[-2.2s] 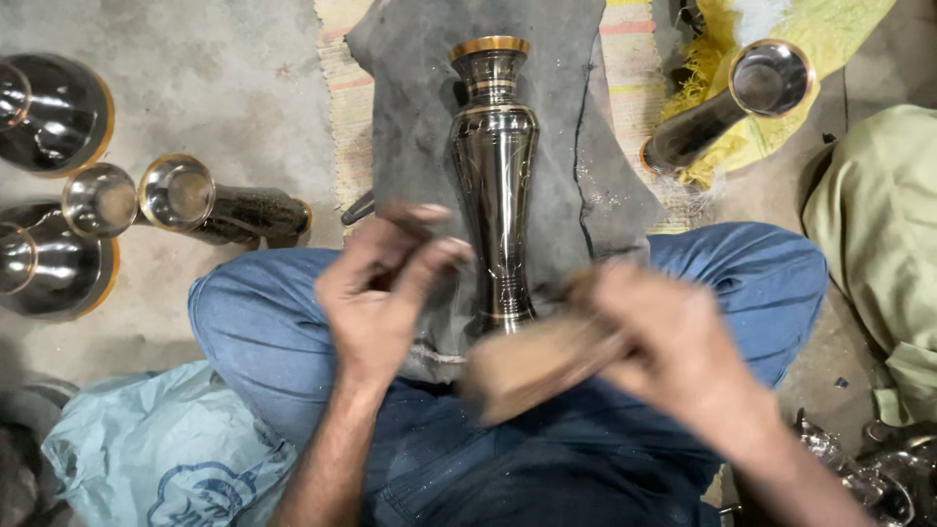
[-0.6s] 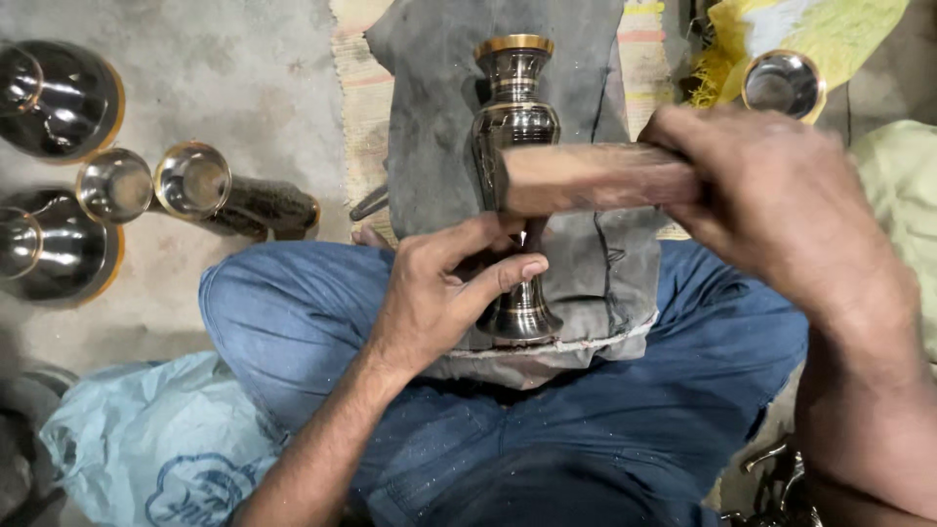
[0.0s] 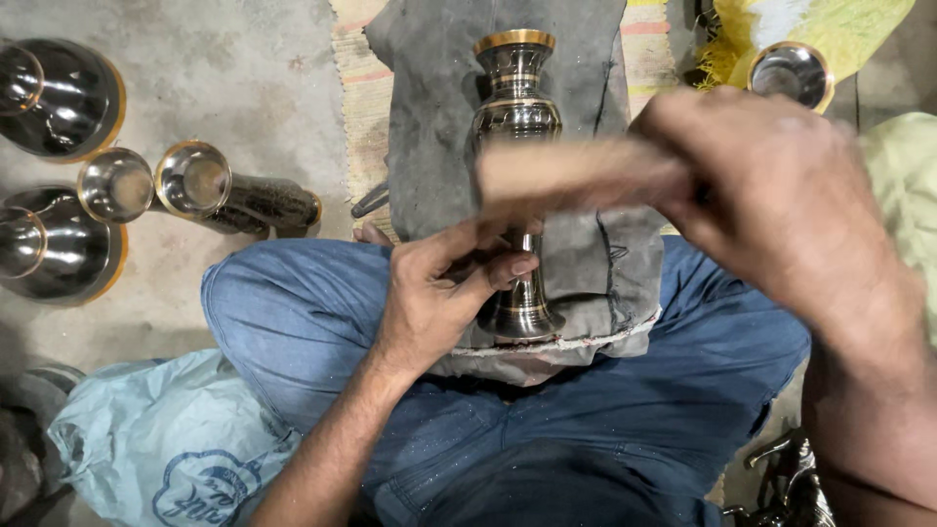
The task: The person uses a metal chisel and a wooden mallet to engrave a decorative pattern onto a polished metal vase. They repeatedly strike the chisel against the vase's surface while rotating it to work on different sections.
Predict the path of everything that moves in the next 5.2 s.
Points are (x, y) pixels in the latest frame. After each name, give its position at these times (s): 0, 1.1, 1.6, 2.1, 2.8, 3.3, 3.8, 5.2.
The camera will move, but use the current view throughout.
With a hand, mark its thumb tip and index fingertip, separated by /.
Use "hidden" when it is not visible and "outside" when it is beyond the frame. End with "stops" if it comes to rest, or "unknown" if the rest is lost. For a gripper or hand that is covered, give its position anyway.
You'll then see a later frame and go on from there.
metal chisel: (521, 239) (510, 222) (548, 228) (495, 225) (565, 232) (558, 232) (556, 247) (403, 243)
wooden block mallet: (600, 173) (630, 266) (643, 228) (629, 240) (683, 209) (687, 172) (638, 212) hidden
left hand: (526, 265)/(517, 226) (522, 258)/(511, 213) (550, 266)/(539, 218) (514, 257)/(504, 209) (560, 271)/(553, 229) (551, 274)/(541, 227) (554, 277)/(550, 232) (414, 248)/(401, 222)
right hand: (659, 188)/(682, 141) (648, 324)/(631, 274) (653, 283)/(667, 218) (646, 291)/(655, 225) (655, 246)/(688, 217) (666, 236)/(685, 183) (661, 241)/(686, 209) (560, 320)/(505, 277)

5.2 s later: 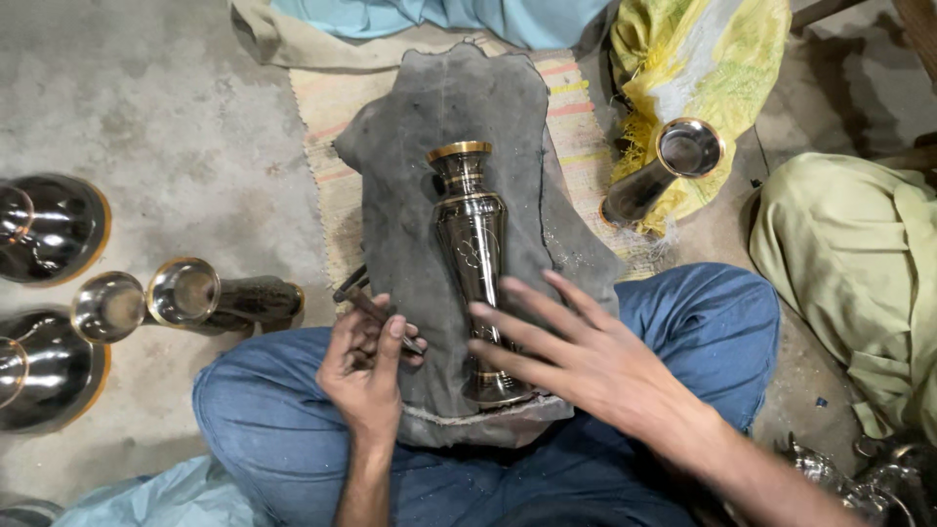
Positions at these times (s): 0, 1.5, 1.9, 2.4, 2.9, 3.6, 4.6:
metal chisel: (385, 319) (373, 321) (380, 320) (383, 317) (380, 319) (374, 314) (406, 225)
slender dark gold-rimmed vase: (657, 176) (657, 176) (660, 218) hidden (486, 284) (480, 285) (482, 263)
left hand: (396, 322)/(381, 299) (377, 315)/(380, 301) (381, 312)/(383, 297) (386, 308)/(388, 295) (396, 303)/(402, 298) (376, 324)/(370, 290) (431, 233)/(402, 188)
right hand: (543, 374)/(485, 339) (588, 160)/(633, 88) (666, 204)/(676, 187) (700, 350)/(722, 353) (521, 416)/(502, 394) (526, 415)/(489, 387) (495, 415)/(461, 380)

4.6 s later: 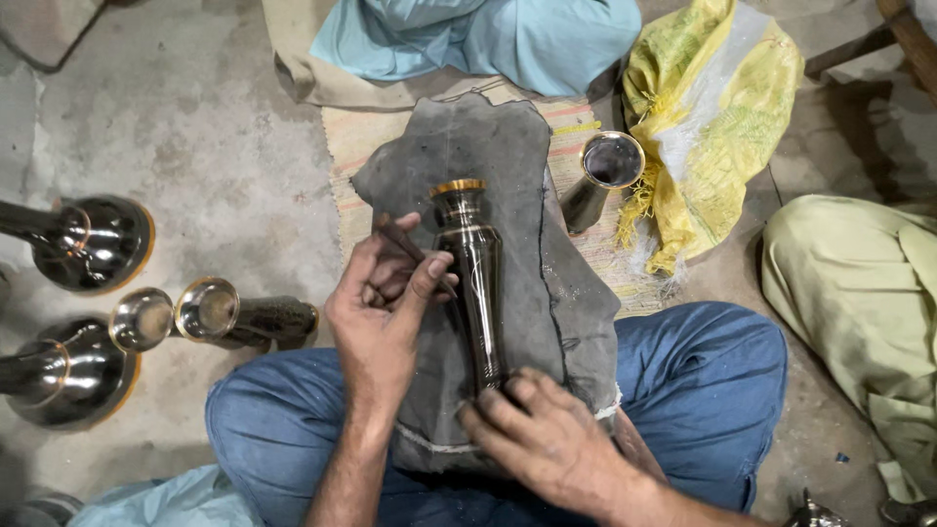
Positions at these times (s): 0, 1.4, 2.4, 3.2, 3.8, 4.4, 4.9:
metal chisel: (414, 255) (502, 198) (506, 216) (509, 257) (370, 285) (442, 256) (429, 265)
wooden block mallet: (638, 446) (632, 218) (620, 178) (619, 242) (474, 193) (492, 197) (524, 119)
slender dark gold-rimmed vase: (476, 296) (475, 307) (475, 307) (475, 307) (480, 316) (483, 321) (481, 310)
left hand: (437, 263)/(412, 220) (498, 235)/(495, 184) (505, 248)/(505, 206) (503, 279)/(507, 239) (395, 288)/(383, 269) (459, 266)/(431, 238) (463, 276)/(436, 256)
right hand: (494, 446)/(461, 408) (609, 277)/(641, 222) (614, 237)/(646, 213) (622, 296)/(641, 263) (463, 298)/(476, 216) (494, 296)/(496, 223) (536, 172)/(529, 127)

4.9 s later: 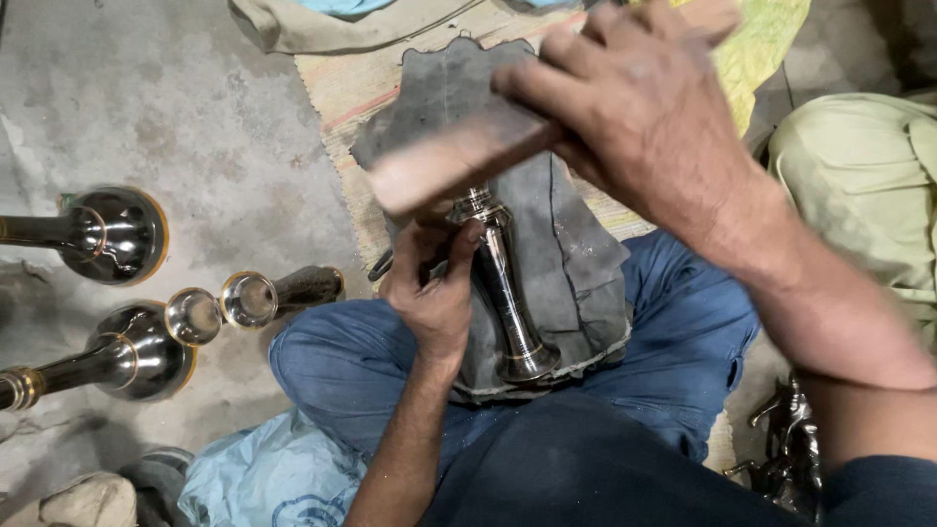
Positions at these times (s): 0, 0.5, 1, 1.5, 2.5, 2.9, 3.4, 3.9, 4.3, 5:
metal chisel: (439, 222) hidden hidden hidden hidden hidden hidden (535, 236) (532, 230) (539, 248)
wooden block mallet: (527, 120) (501, 147) (510, 157) (529, 150) (550, 180) (515, 212) (587, 187) (638, 232) (624, 253) (619, 245)
left hand: (473, 228)/(445, 213) (470, 231)/(443, 233) (475, 236)/(446, 235) (481, 242)/(457, 225) (465, 250)/(427, 242) (465, 262)/(425, 242) (489, 247)/(478, 219) (521, 264)/(541, 224) (522, 262)/(546, 225) (516, 264)/(543, 232)
right hand: (537, 126)/(526, 83) (514, 144)/(500, 100) (505, 141)/(508, 115) (528, 155)/(515, 115) (579, 190)/(552, 148) (550, 190)/(544, 155) (612, 193)/(621, 154) (626, 258)/(641, 235) (621, 261)/(640, 246) (622, 258)/(653, 236)

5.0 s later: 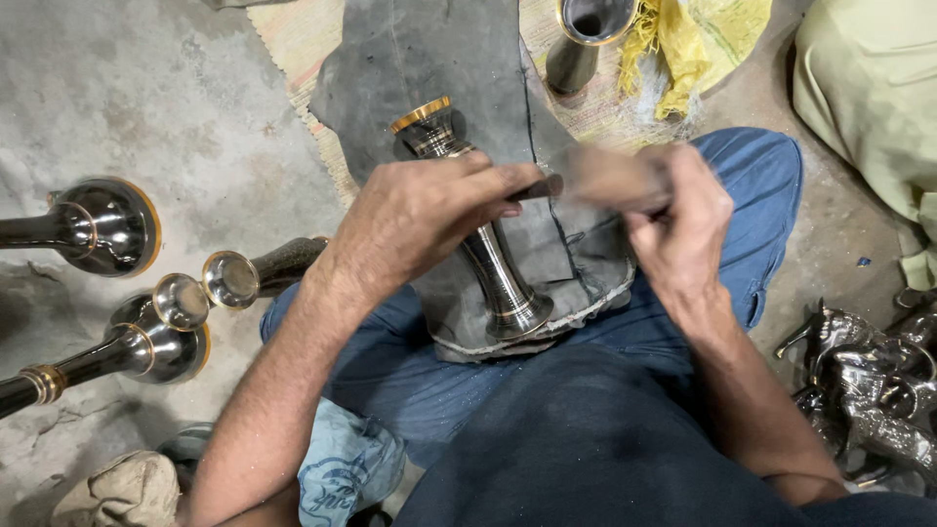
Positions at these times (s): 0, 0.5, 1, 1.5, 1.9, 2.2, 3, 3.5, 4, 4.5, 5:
metal chisel: (530, 192) (496, 174) (431, 192) hidden hidden hidden hidden (500, 133) (535, 154) (535, 156) (481, 137)
wooden block mallet: (622, 179) (621, 156) (486, 114) (467, 126) (431, 161) (456, 135) (523, 81) (594, 66) (614, 144) (620, 138) (647, 137)
left hand: (507, 213)/(533, 174) (497, 204)/(497, 154) (462, 197)/(433, 199) (441, 203)/(418, 197) (444, 200)/(427, 199) (454, 200)/(423, 200) (474, 182)/(449, 162) (505, 169)/(489, 125) (525, 188)/(532, 137) (525, 187)/(529, 139) (488, 174)/(482, 120)
right hand: (627, 193)/(660, 163) (621, 168)/(649, 131) (550, 75)/(548, 64) (519, 74)/(520, 61) (495, 92)/(502, 75) (490, 85)/(520, 70) (584, 55)/(579, 22) (617, 105)/(634, 71) (619, 156)/(645, 135) (620, 164)/(643, 146) (628, 174)/(655, 143)

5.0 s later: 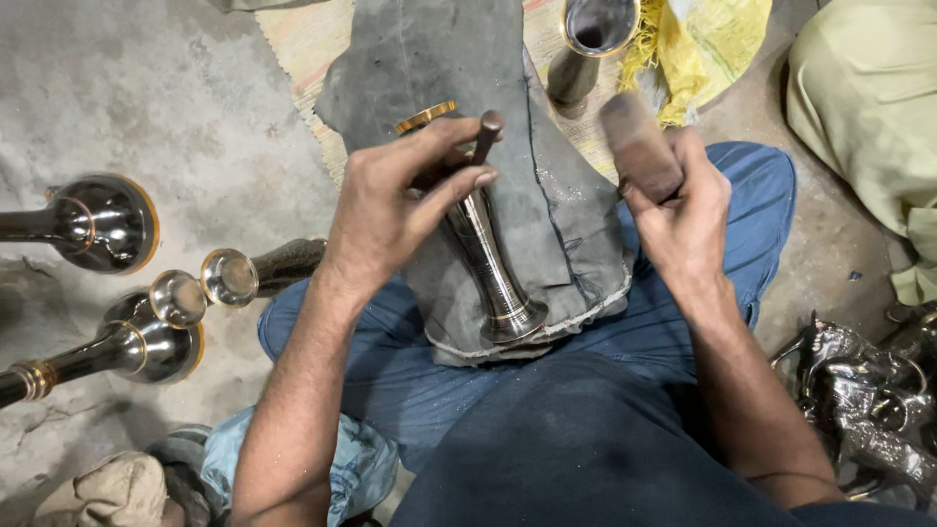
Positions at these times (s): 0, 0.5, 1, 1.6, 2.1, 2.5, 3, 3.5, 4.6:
metal chisel: (483, 142) (522, 167) (529, 180) (443, 173) (422, 185) (427, 194) (431, 196) hidden (539, 202)
wooden block mallet: (644, 148) (712, 127) (683, 150) (546, 96) (448, 113) (465, 116) (474, 101) (488, 123) (628, 180)
left hand: (489, 179)/(484, 126) (511, 197)/(522, 147) (509, 205)/(528, 164) (449, 186)/(427, 157) (453, 198)/(425, 186) (462, 206)/(435, 203) (460, 206)/(431, 190) (466, 206)/(434, 196) (519, 230)/(538, 188)
right hand: (625, 184)/(652, 154) (633, 158)/(657, 151) (644, 167)/(662, 148) (587, 101)/(592, 55) (501, 59)/(492, 32) (506, 81)/(503, 48) (525, 88)/(528, 55) (545, 76)/(549, 61) (629, 182)/(650, 176)

